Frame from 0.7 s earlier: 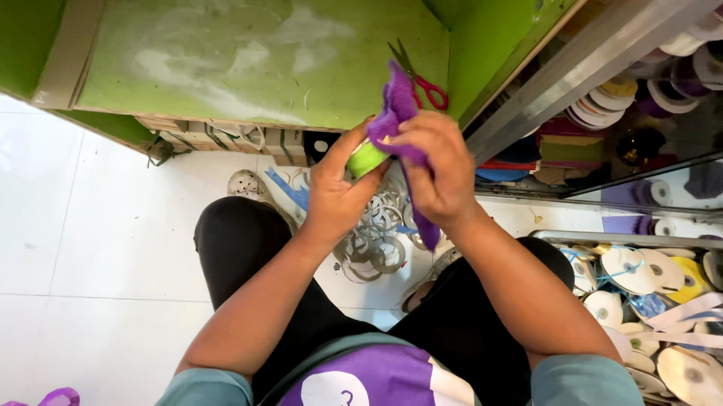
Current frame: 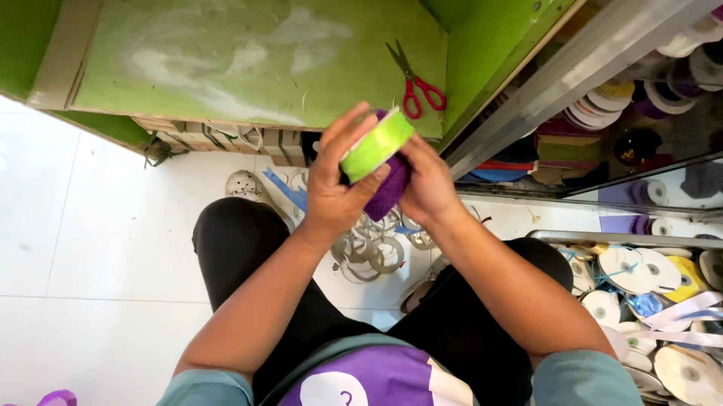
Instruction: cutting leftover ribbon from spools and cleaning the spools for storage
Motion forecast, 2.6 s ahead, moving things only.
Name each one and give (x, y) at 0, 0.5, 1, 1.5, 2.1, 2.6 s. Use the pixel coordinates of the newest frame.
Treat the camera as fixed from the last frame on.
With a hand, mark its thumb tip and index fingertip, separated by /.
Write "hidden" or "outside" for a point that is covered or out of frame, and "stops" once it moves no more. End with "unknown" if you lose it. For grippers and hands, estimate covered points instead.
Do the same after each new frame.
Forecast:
lime green ribbon spool: (376, 145) (367, 151) (344, 116) (356, 119) (366, 125) (388, 151)
purple cloth: (386, 186) (401, 125) (372, 182) (359, 146) (382, 160) (426, 174)
left hand: (383, 163)/(365, 118) (377, 169)/(374, 133) (361, 139)/(338, 118) (330, 137)/(342, 118) (347, 138)/(351, 111) (375, 149)/(379, 122)
right hand: (399, 143)/(385, 130) (410, 144)/(394, 128) (379, 150)/(369, 147) (370, 164)/(351, 141) (392, 149)/(370, 126) (401, 140)/(391, 108)

